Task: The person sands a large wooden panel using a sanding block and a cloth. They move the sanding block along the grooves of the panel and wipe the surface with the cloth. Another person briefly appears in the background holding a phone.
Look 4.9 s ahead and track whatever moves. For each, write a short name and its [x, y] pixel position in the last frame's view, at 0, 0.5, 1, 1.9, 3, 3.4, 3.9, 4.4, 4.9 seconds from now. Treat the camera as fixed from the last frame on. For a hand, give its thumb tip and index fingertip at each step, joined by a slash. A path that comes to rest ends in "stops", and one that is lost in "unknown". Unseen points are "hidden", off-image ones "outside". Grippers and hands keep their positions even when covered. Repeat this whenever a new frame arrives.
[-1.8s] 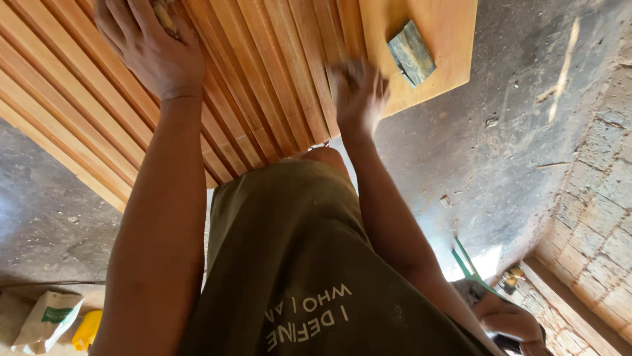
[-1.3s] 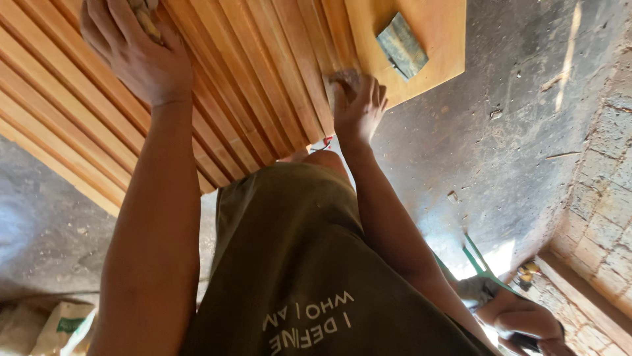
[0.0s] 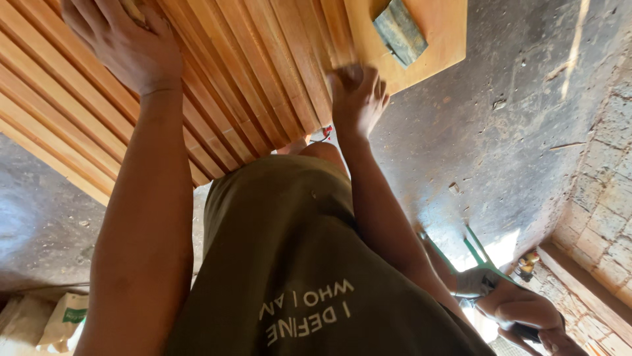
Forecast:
crumpled beige cloth: [132, 8] [138, 14] [141, 14] [145, 12] outside outside outside outside outside
brown sanding block: [349, 75] [339, 41] [339, 44] [337, 41] [338, 27] [342, 35] [336, 4] outside [340, 16]
right hand: [327, 68]/[358, 60] [324, 55]/[359, 44] [324, 59]/[356, 46] [319, 51]/[346, 38] [322, 39]/[352, 27] [327, 46]/[354, 37] [323, 29]/[350, 19] [311, 10]/outside [316, 10]/outside

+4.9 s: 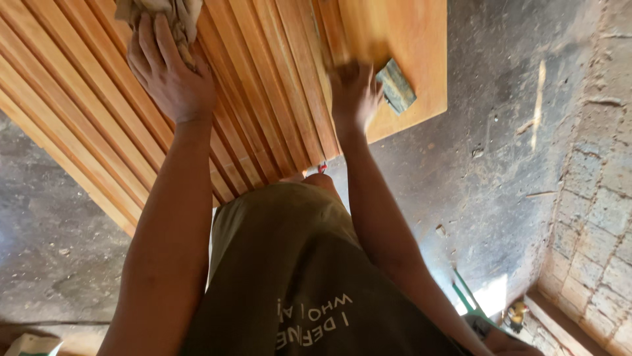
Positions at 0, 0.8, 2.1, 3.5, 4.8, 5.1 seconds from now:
crumpled beige cloth: [165, 12] [170, 19] [180, 41] [175, 28] [171, 19] [168, 17]
brown sanding block: [346, 72] [341, 73] [355, 126] [347, 93] [334, 50] [338, 67]
right hand: [325, 66]/[350, 59] [323, 67]/[345, 60] [340, 123]/[363, 112] [330, 98]/[359, 88] [318, 64]/[349, 53] [318, 59]/[349, 47]

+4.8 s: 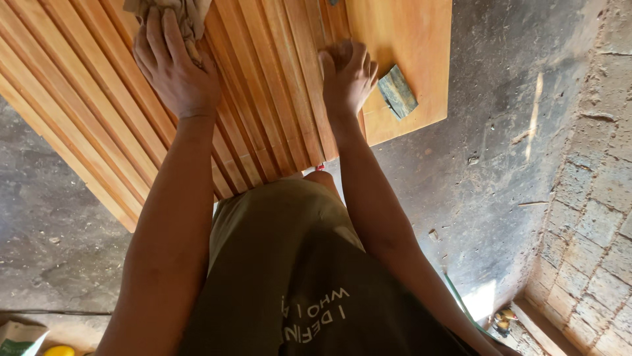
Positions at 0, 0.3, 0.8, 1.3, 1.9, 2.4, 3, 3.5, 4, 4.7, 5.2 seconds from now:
crumpled beige cloth: [178, 14] [175, 11] [184, 2] [293, 5] [353, 65] [333, 231] [335, 221] [208, 17] [189, 36] stops
brown sanding block: [339, 53] [342, 71] [373, 165] [354, 247] [347, 259] [339, 266] [350, 255] [361, 171] [347, 137] [349, 127] [349, 130]
left hand: [194, 46]/[167, 11] [192, 46]/[167, 8] [201, 25]/outside [290, 23]/[308, 19] [343, 85]/[353, 80] [342, 231]/[342, 229] [343, 205]/[335, 206] [202, 34]/outside [184, 42]/outside [187, 48]/[168, 8] [189, 51]/[172, 11]
right hand: [322, 66]/[353, 57] [323, 62]/[353, 51] [363, 156]/[375, 157] [352, 236]/[363, 244] [345, 248]/[356, 257] [338, 254]/[348, 264] [350, 245]/[360, 251] [356, 165]/[371, 163] [332, 131]/[358, 126] [333, 123]/[358, 117] [334, 124]/[359, 116]

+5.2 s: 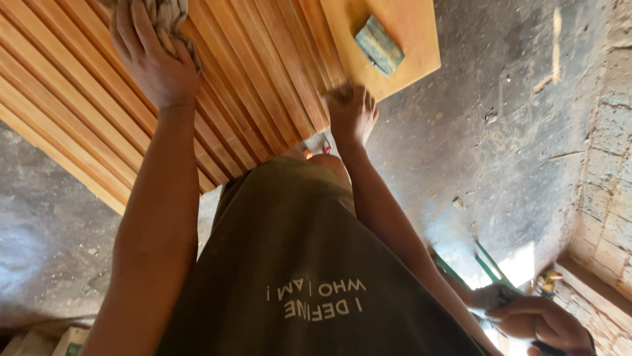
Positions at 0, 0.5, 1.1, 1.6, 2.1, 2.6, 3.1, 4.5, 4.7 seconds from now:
brown sanding block: [341, 95] [336, 79] [339, 91] [333, 74] [342, 97] [338, 85] [331, 78] [358, 96] [355, 85]
right hand: [325, 91]/[349, 79] [324, 92]/[348, 80] [326, 92]/[349, 84] [321, 87]/[347, 76] [326, 87]/[348, 84] [324, 85]/[350, 76] [320, 92]/[347, 80] [342, 89]/[363, 82] [340, 83]/[362, 77]

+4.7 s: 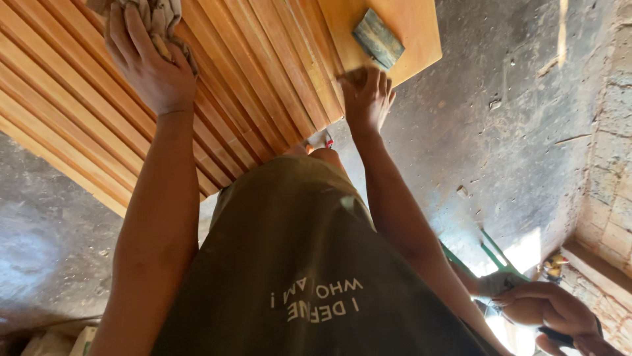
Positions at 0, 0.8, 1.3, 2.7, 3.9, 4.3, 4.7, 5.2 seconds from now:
crumpled beige cloth: [156, 20] [155, 16] [158, 20] [290, 22] [358, 169] [229, 34] [351, 149] [69, 55]
brown sanding block: [354, 79] [357, 81] [355, 76] [393, 162] [390, 171] [392, 168] [391, 159] [337, 99]
left hand: [156, 42]/[128, 3] [157, 38]/outside [158, 44]/outside [277, 36]/[272, 15] [361, 167]/[372, 162] [243, 25]/[236, 2] [340, 156]/[348, 155] [65, 53]/[26, 18]
right hand: [338, 78]/[361, 71] [340, 78]/[361, 67] [341, 77]/[365, 67] [389, 152]/[402, 155] [387, 162]/[398, 163] [387, 160]/[398, 162] [384, 150]/[395, 151] [324, 99]/[347, 82]

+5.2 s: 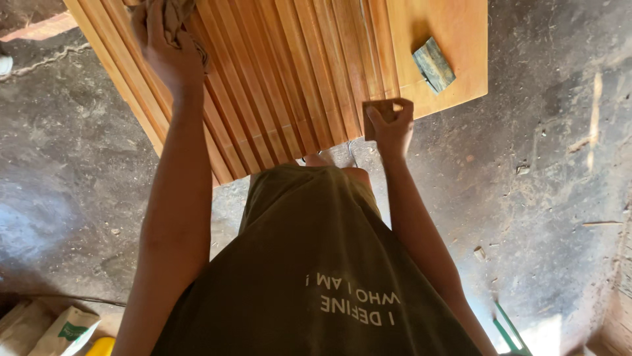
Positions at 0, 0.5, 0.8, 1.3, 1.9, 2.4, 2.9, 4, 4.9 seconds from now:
crumpled beige cloth: [173, 18] [167, 19] [173, 26] [165, 15] [164, 16] [169, 19] [165, 5] stops
brown sanding block: [381, 115] [355, 68] [355, 60] [350, 42] outside outside [342, 3] outside outside
left hand: [170, 16]/outside [176, 17]/outside [175, 30]/[158, 1] [176, 42]/[162, 7] [176, 43]/[161, 9] [178, 36]/[163, 9] [179, 41]/[165, 10] [178, 43]/[164, 9] [176, 38]/[162, 8]
right hand: [369, 112]/[393, 101] [335, 59]/[370, 49] [333, 57]/[371, 42] [326, 30]/[364, 6] outside outside outside outside outside

